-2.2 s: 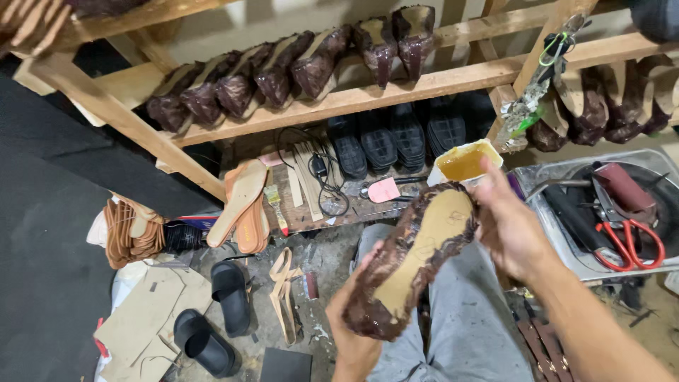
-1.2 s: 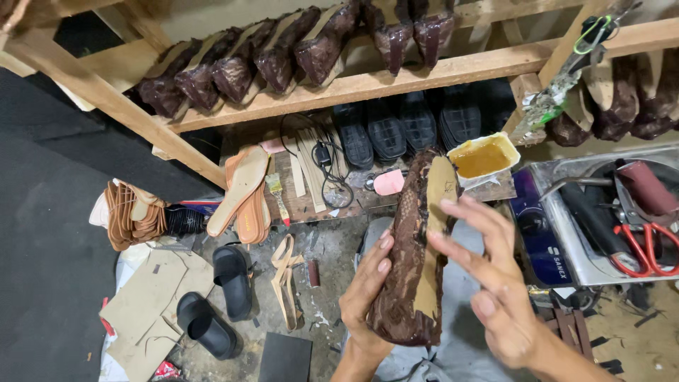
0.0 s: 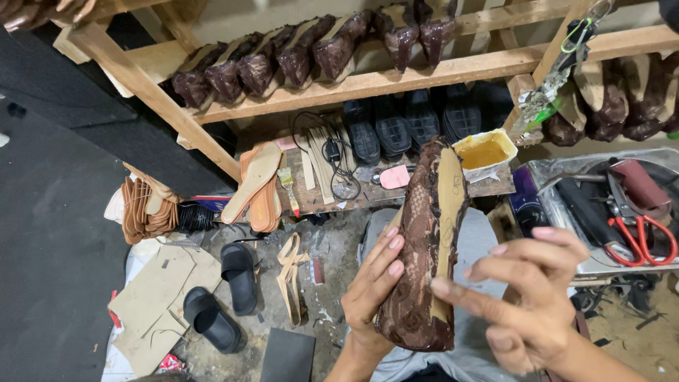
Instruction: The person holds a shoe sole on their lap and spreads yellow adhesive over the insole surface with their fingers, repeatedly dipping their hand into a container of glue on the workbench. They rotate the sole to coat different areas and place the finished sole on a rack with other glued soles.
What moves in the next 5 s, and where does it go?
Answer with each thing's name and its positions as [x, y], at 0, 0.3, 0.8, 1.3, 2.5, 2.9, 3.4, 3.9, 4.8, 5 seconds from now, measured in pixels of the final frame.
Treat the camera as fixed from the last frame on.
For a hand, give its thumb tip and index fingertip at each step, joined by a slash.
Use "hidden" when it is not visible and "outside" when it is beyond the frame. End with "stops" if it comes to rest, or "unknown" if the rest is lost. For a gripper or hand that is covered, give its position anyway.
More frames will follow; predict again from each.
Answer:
brown lace shoe with tan insole: [425, 246] [426, 245] [425, 245] [423, 249] [398, 225] [417, 215] [426, 235] [429, 239] [429, 247] [429, 247]
left hand: [423, 286]/[402, 262] [423, 285]/[402, 262] [423, 289]/[403, 264] [420, 290]/[401, 264] [399, 257]/[377, 224] [418, 249]/[400, 219] [424, 271]/[408, 244] [427, 275]/[411, 245] stops
right hand: [482, 321]/[439, 268] [482, 330]/[444, 279] [475, 329]/[438, 291] [472, 272]/[440, 245] [501, 160]/[486, 158] [464, 254]/[435, 209] [483, 291]/[446, 247] [489, 306]/[446, 261] [480, 312]/[439, 267] [481, 315]/[438, 270]

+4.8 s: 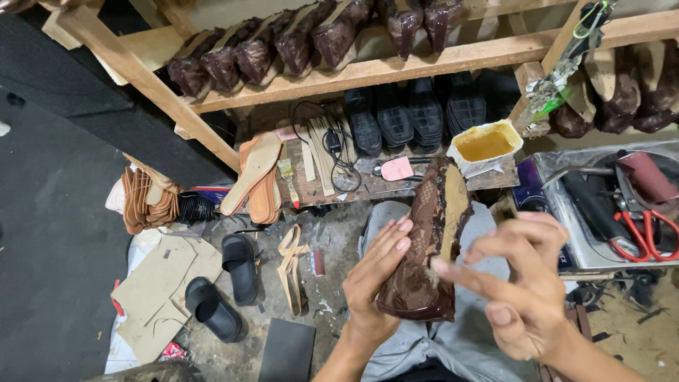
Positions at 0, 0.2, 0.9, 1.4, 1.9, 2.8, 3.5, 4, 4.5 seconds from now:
brown lace shoe with tan insole: [429, 242] [429, 242] [434, 260] [431, 275] [436, 282] [436, 285] [420, 284] [412, 274] [405, 265]
left hand: [424, 272]/[410, 237] [424, 274]/[410, 238] [427, 286]/[417, 239] [430, 300]/[415, 247] [439, 318]/[422, 252] [437, 324]/[423, 268] [383, 266]/[391, 233] [356, 231]/[387, 217] [362, 228]/[383, 208]
right hand: [480, 313]/[438, 264] [481, 315]/[438, 267] [475, 317]/[437, 270] [476, 314]/[435, 272] [475, 316]/[435, 269] [466, 313]/[437, 272] [445, 277]/[421, 221] [509, 136]/[495, 126] [480, 140]/[494, 144]

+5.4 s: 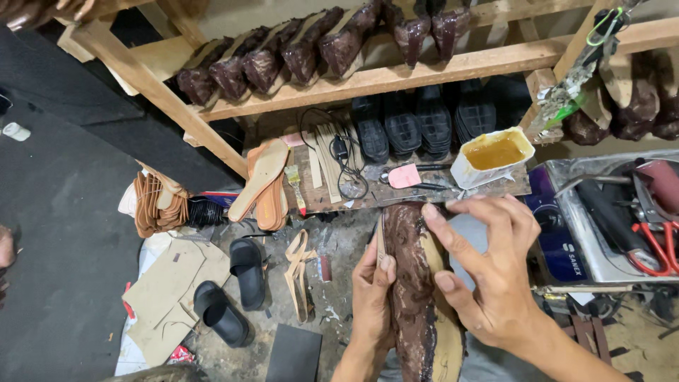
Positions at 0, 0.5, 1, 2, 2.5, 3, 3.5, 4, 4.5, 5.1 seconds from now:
brown lace shoe with tan insole: [420, 294] [419, 300] [418, 307] [420, 313] [420, 312] [415, 296] [401, 288] [415, 284] [419, 300] [419, 305]
left hand: [391, 257]/[395, 222] [387, 260]/[400, 226] [389, 264]/[406, 235] [394, 273]/[411, 242] [392, 271]/[412, 239] [380, 261]/[404, 251] [372, 263]/[409, 259] [381, 258]/[401, 225] [389, 268]/[405, 233] [389, 274]/[411, 242]
right hand: [437, 274]/[430, 213] [432, 279]/[424, 228] [447, 288]/[432, 237] [456, 309]/[433, 267] [466, 280]/[447, 241] [483, 232]/[465, 222] [482, 162]/[496, 161] [451, 294]/[437, 240] [460, 316]/[436, 265] [449, 322]/[432, 284]

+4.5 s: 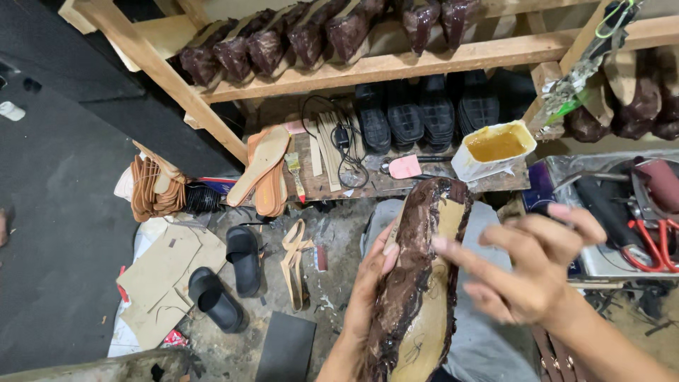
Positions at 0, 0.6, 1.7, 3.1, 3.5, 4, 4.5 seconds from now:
brown lace shoe with tan insole: [419, 281] [419, 286] [418, 255] [426, 288] [426, 282] [421, 279] [420, 283]
left hand: [391, 247]/[407, 216] [390, 254]/[412, 225] [390, 239]/[399, 205] [391, 263]/[409, 223] [393, 259]/[403, 216] [386, 254]/[393, 213] [385, 261]/[396, 218]
right hand: [461, 292]/[439, 244] [449, 299]/[434, 262] [491, 253]/[462, 212] [468, 342]/[439, 289] [454, 347]/[434, 294] [442, 357]/[422, 311] [451, 332]/[429, 293]

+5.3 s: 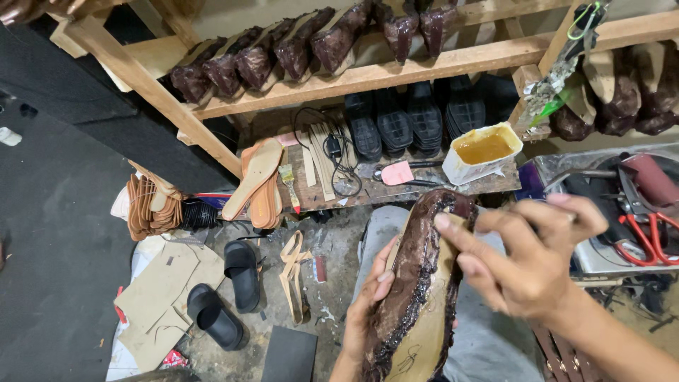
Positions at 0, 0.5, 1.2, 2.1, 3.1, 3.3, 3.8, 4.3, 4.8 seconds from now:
brown lace shoe with tan insole: [418, 290] [389, 274] [403, 261] [407, 276] [411, 290] [413, 287] [413, 287] [390, 288] [409, 256]
left hand: [379, 276]/[406, 235] [360, 256]/[403, 251] [375, 235]/[413, 229] [367, 252]/[397, 221] [368, 289]/[406, 235] [380, 292]/[391, 225] [384, 296]/[388, 225] [358, 274]/[409, 256] [343, 268]/[389, 235]
right hand: [463, 264]/[445, 228] [492, 161]/[483, 150] [471, 188]/[438, 193] [440, 270]/[421, 236] [494, 238]/[498, 180] [496, 247]/[505, 190] [457, 282]/[455, 232] [510, 230]/[508, 171] [486, 218]/[491, 165]

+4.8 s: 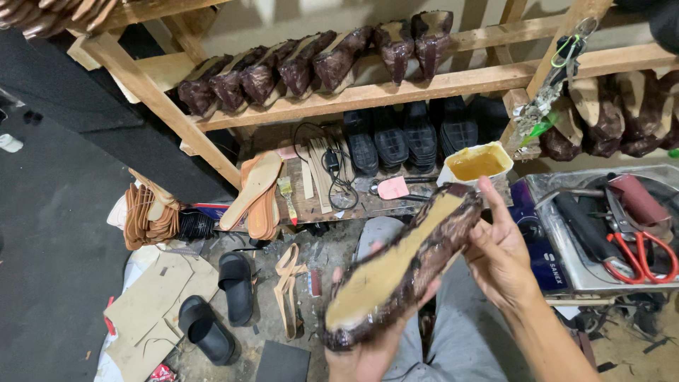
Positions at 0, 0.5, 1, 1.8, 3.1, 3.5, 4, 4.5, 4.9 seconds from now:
brown lace shoe with tan insole: [401, 265] [417, 238] [420, 236] [461, 231] [480, 20] stops
left hand: [338, 275]/[382, 244] [408, 288]/[390, 250] [411, 269]/[384, 235] [392, 241]/[397, 219] [381, 231]/[375, 214] [383, 231]/[377, 215] [384, 229]/[378, 214] [382, 226]/[376, 212] [383, 223]/[378, 210]
right hand: [475, 230]/[480, 181] [499, 242]/[530, 190] [498, 248]/[531, 195] [495, 272]/[523, 221] [467, 33]/outside [463, 39]/outside [457, 39]/outside [455, 65]/[536, 13] outside

